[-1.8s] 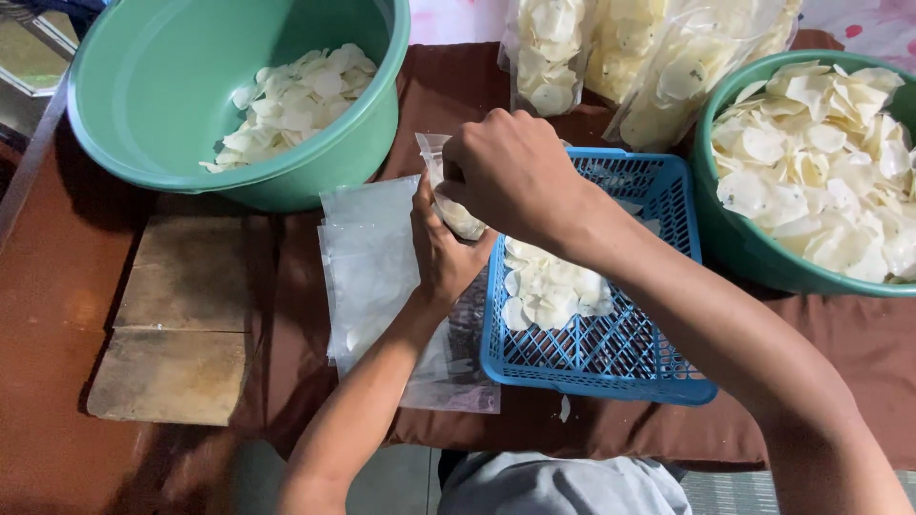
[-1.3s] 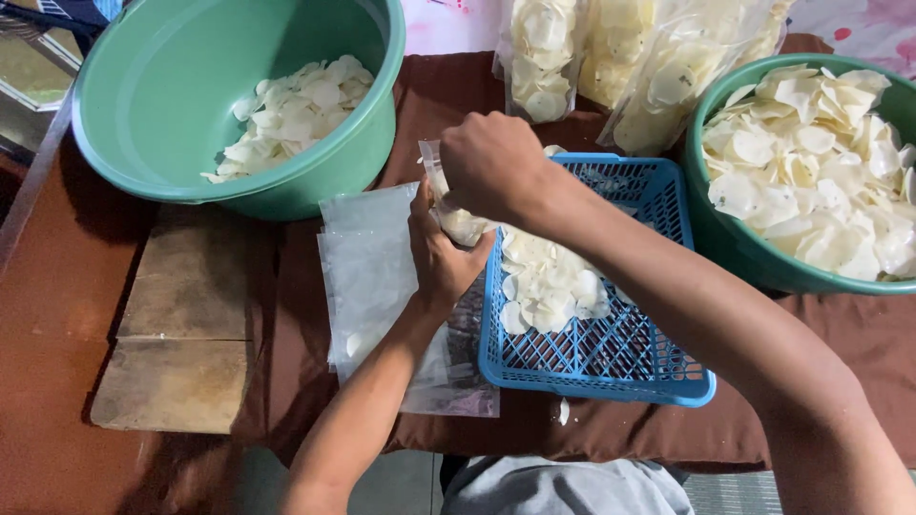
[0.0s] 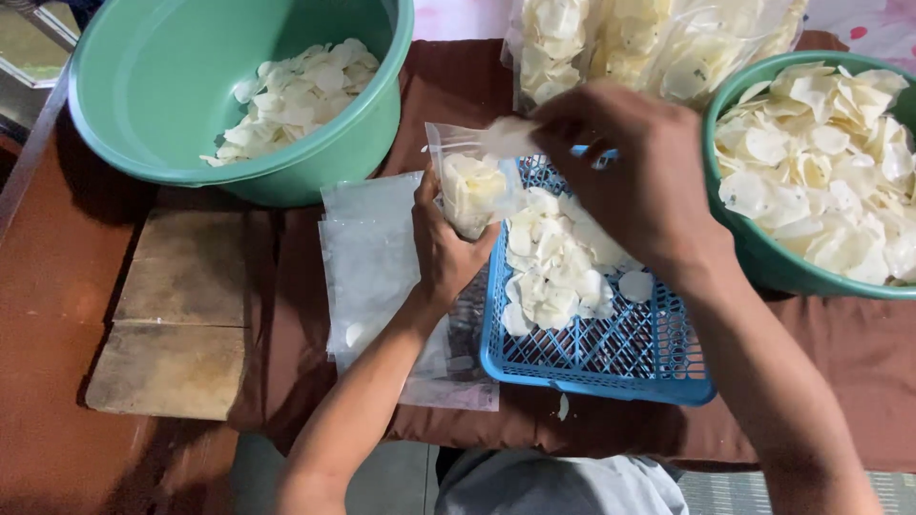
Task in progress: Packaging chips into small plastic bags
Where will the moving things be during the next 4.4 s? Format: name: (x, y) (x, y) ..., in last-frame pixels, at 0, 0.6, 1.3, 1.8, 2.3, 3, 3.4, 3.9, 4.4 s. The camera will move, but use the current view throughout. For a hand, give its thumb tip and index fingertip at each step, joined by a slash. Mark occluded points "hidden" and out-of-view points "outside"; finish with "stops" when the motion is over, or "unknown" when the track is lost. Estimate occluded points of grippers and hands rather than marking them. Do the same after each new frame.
right hand: (548, 141)/(539, 118) (498, 186)/(516, 201) (528, 206)/(525, 190) (542, 212)/(535, 182) (538, 174)/(539, 158) (455, 138)/(467, 145) (475, 136)/(478, 135) (484, 140)/(493, 162) (535, 211)/(547, 191)

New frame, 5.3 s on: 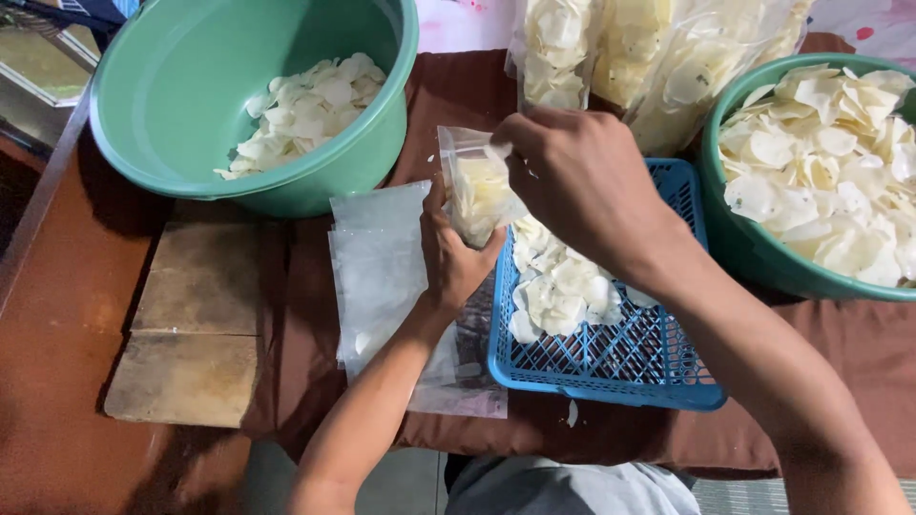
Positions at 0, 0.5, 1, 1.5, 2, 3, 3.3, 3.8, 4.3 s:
right hand: (519, 155)/(504, 138) (518, 155)/(516, 173) (553, 216)/(552, 209) (565, 215)/(568, 217) (514, 162)/(505, 157) (535, 217)/(550, 213) (542, 212)/(548, 209) (556, 166)/(552, 152) (528, 238)/(545, 236)

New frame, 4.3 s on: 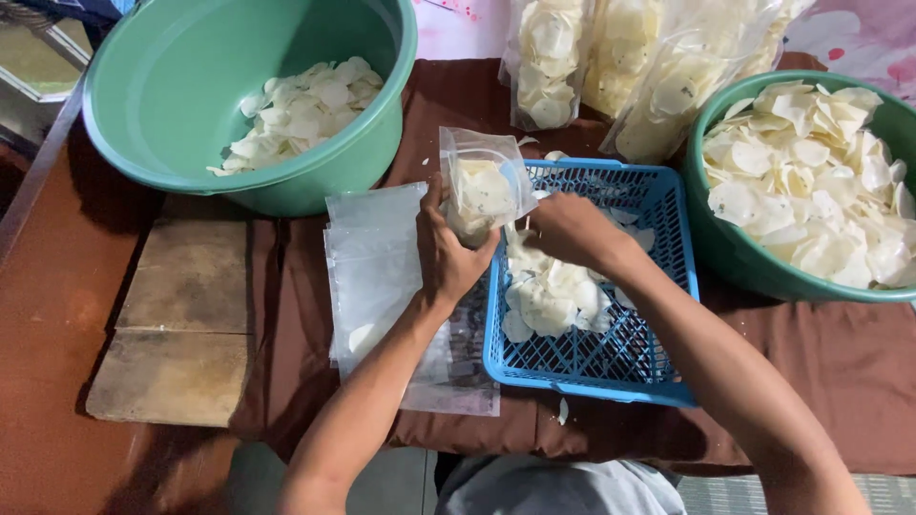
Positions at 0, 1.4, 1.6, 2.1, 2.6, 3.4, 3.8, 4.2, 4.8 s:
large round pale chip: hidden (597, 211) (611, 144) hidden hidden hidden hidden hidden hidden
right hand: (521, 242)/(538, 240) (574, 226)/(589, 188) (587, 171)/(613, 91) (558, 118)/(544, 112) (533, 231)/(537, 222) (584, 109)/(587, 89) (549, 120)/(546, 102) (604, 235)/(611, 214) (551, 143)/(548, 135)

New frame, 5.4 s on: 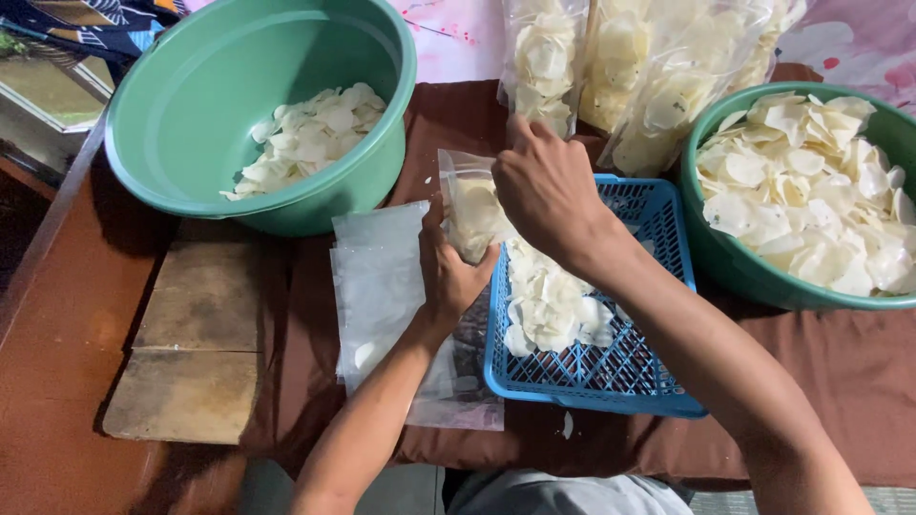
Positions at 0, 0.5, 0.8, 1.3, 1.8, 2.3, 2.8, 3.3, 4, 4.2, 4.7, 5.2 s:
right hand: (511, 176)/(515, 178) (590, 220)/(600, 224) (577, 229)/(577, 230) (542, 156)/(541, 147) (460, 152)/(473, 163) (530, 143)/(522, 148) (551, 240)/(554, 224) (532, 139)/(523, 126) (513, 152)/(514, 153) (579, 234)/(586, 233) (589, 253)/(596, 256) (582, 247)/(592, 254)

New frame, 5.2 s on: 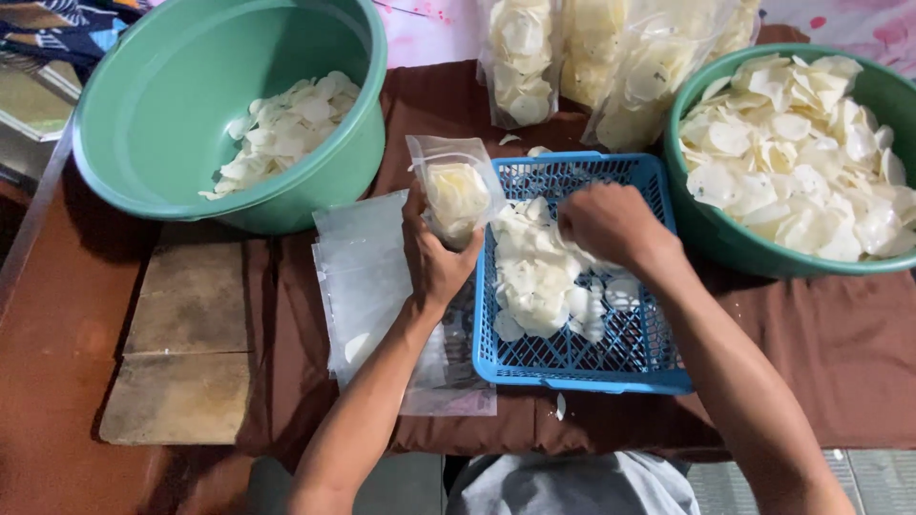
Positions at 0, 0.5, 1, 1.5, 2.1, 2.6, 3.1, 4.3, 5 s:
clear zip bag of chips: (455, 192) (457, 196) (450, 198) (452, 197) (420, 168) (374, 170) (329, 270) (399, 231) (568, 15)
stack of empty clear plastic bags: (381, 299) (381, 299) (381, 299) (381, 299) (381, 299) (380, 319) (397, 301) (397, 293) (397, 293)
left hand: (480, 223)/(420, 181) (480, 226)/(420, 183) (480, 227)/(422, 186) (479, 224)/(422, 186) (475, 204)/(359, 140) (412, 197)/(328, 145) (387, 270)/(284, 256) (449, 261)/(331, 223) (591, 65)/(555, 83)
right hand: (570, 232)/(580, 238) (479, 164)/(483, 172) (479, 167)/(495, 172) (493, 173)/(509, 184) (438, 189)/(431, 189) (420, 394)/(395, 348) (420, 354)/(436, 325) (411, 277)/(407, 186) (555, 306)/(547, 246)

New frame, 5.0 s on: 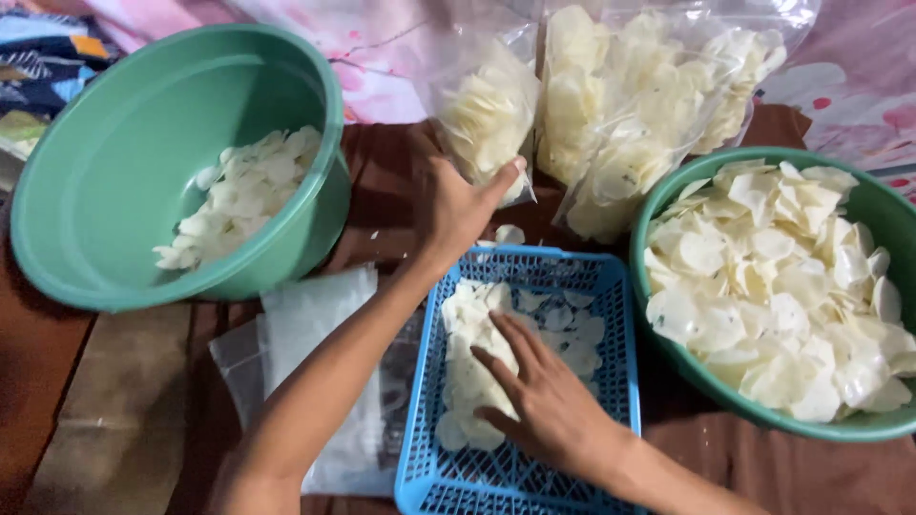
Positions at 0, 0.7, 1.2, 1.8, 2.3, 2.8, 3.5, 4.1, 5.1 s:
clear zip bag of chips: (484, 114) (530, 149) (534, 174) stops
left hand: (516, 162)/(486, 171) (549, 199)/(483, 148) (358, 332)/(308, 279) (454, 372)/(413, 302) (753, 277)/(666, 219) (772, 194)/(664, 205) (809, 223)/(697, 240) (816, 235)/(727, 239) (804, 232)/(726, 241)
right hand: (479, 411)/(473, 345) (491, 432)/(479, 382) (518, 430)/(495, 382) (605, 392)/(620, 343) (744, 332)/(834, 281) (756, 271)/(827, 251) (751, 266)/(821, 255) (758, 262)/(832, 240) (789, 254)/(806, 227)

